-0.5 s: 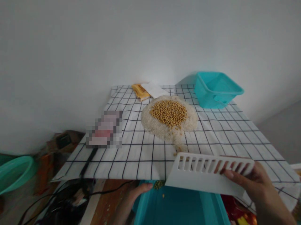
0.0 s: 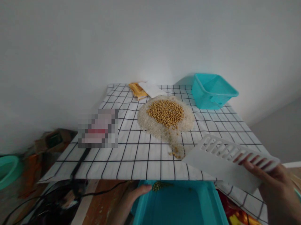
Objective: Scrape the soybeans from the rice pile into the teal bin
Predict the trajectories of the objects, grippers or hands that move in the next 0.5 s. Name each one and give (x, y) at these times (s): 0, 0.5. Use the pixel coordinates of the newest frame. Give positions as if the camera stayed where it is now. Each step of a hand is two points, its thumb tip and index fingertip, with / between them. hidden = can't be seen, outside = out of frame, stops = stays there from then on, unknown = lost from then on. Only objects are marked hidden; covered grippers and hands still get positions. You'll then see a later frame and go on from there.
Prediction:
white slotted plastic scraper: (227, 162) (215, 161)
right hand: (242, 161)/(249, 168) (228, 160)/(225, 161)

